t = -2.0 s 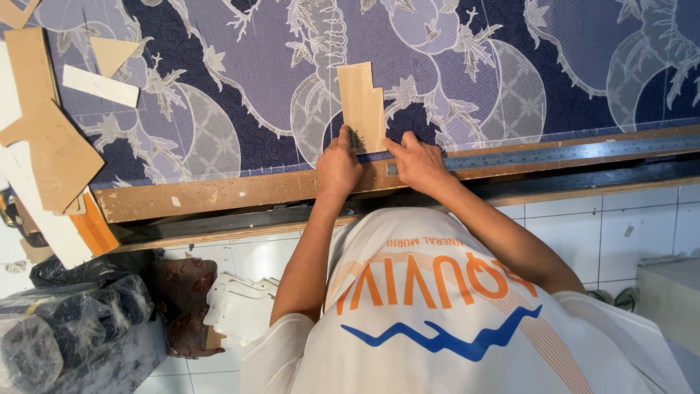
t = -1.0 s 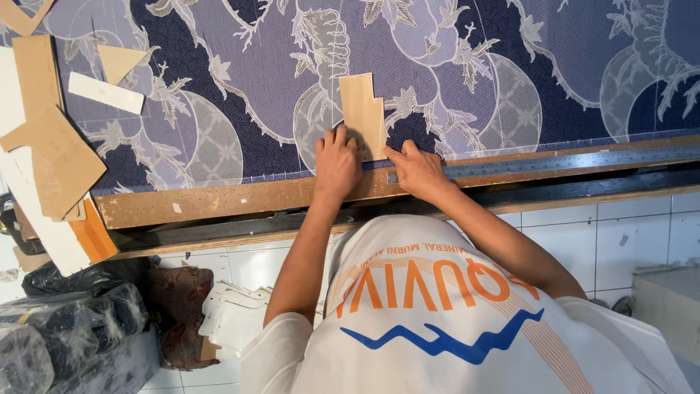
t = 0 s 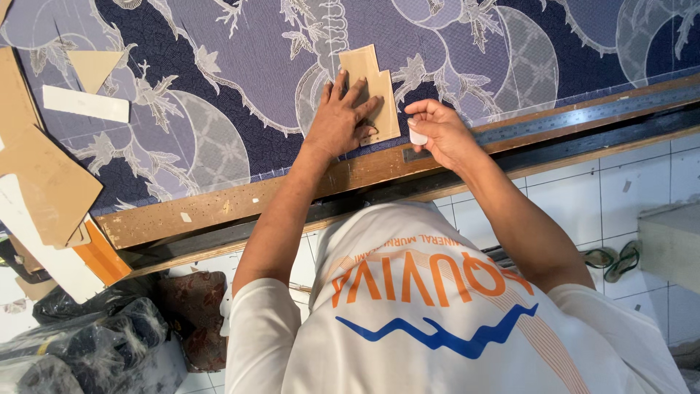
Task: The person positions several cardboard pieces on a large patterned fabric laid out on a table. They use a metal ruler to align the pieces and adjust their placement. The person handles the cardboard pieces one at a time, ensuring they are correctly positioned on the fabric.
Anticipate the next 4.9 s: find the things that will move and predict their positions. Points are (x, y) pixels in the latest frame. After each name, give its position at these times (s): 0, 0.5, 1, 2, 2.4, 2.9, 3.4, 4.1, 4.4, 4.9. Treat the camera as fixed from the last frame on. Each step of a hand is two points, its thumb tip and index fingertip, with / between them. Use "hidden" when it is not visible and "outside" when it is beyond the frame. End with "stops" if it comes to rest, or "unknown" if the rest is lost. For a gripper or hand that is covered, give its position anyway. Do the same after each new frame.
white tailor's chalk: (417, 132) (418, 118) (409, 99) (407, 98) (410, 98) (409, 98) (407, 89) (415, 70) (381, 42) (349, 50)
right hand: (413, 123)/(409, 111) (413, 119)/(414, 103) (405, 99)/(404, 95) (402, 97)/(404, 96) (404, 99)/(405, 98) (405, 97)/(405, 95) (402, 87)/(403, 86) (407, 70)/(410, 67) (382, 42)/(381, 34) (361, 46)/(350, 41)

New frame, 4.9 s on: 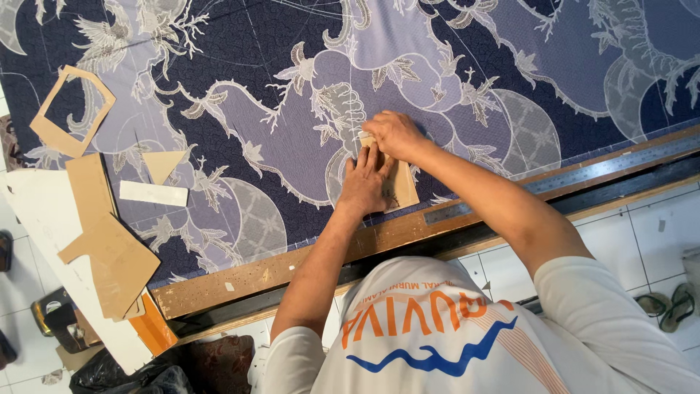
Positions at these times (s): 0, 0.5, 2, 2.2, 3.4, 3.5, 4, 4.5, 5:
white tailor's chalk: (364, 135) hidden (405, 145) (407, 143) (419, 145) (419, 148) (406, 157) (423, 207) (430, 198)
left hand: (387, 208)/(392, 155) (390, 209)/(394, 158) (387, 213)/(389, 160) (387, 211)/(390, 158) (390, 210)/(401, 160) (390, 209)/(402, 160) (391, 210)/(405, 165) (393, 213)/(406, 167) (394, 212)/(408, 171)
right hand: (375, 131)/(365, 127) (380, 143)/(372, 136) (407, 152)/(404, 140) (411, 146)/(406, 133) (428, 151)/(426, 146) (423, 150)/(425, 147) (412, 168)/(414, 162) (432, 219)/(428, 208) (408, 224)/(394, 219)

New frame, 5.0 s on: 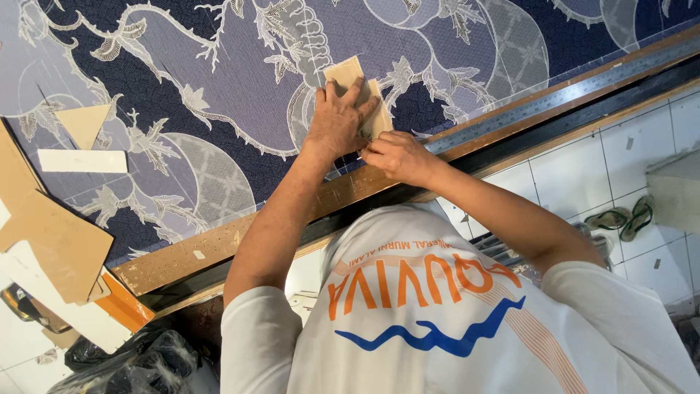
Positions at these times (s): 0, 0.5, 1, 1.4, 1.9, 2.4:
white tailor's chalk: (401, 126) (407, 114) (331, 65) (331, 71) (343, 64) (347, 79)
left hand: (364, 148)/(375, 98) (365, 137)/(376, 98) (366, 134)/(369, 106) (367, 137)/(370, 100) (368, 141)/(370, 103) (327, 83)/(334, 67)
right hand: (381, 159)/(365, 154) (416, 117)/(413, 110) (334, 68)/(331, 51) (334, 71)/(330, 60) (346, 68)/(345, 55) (350, 84)/(347, 72)

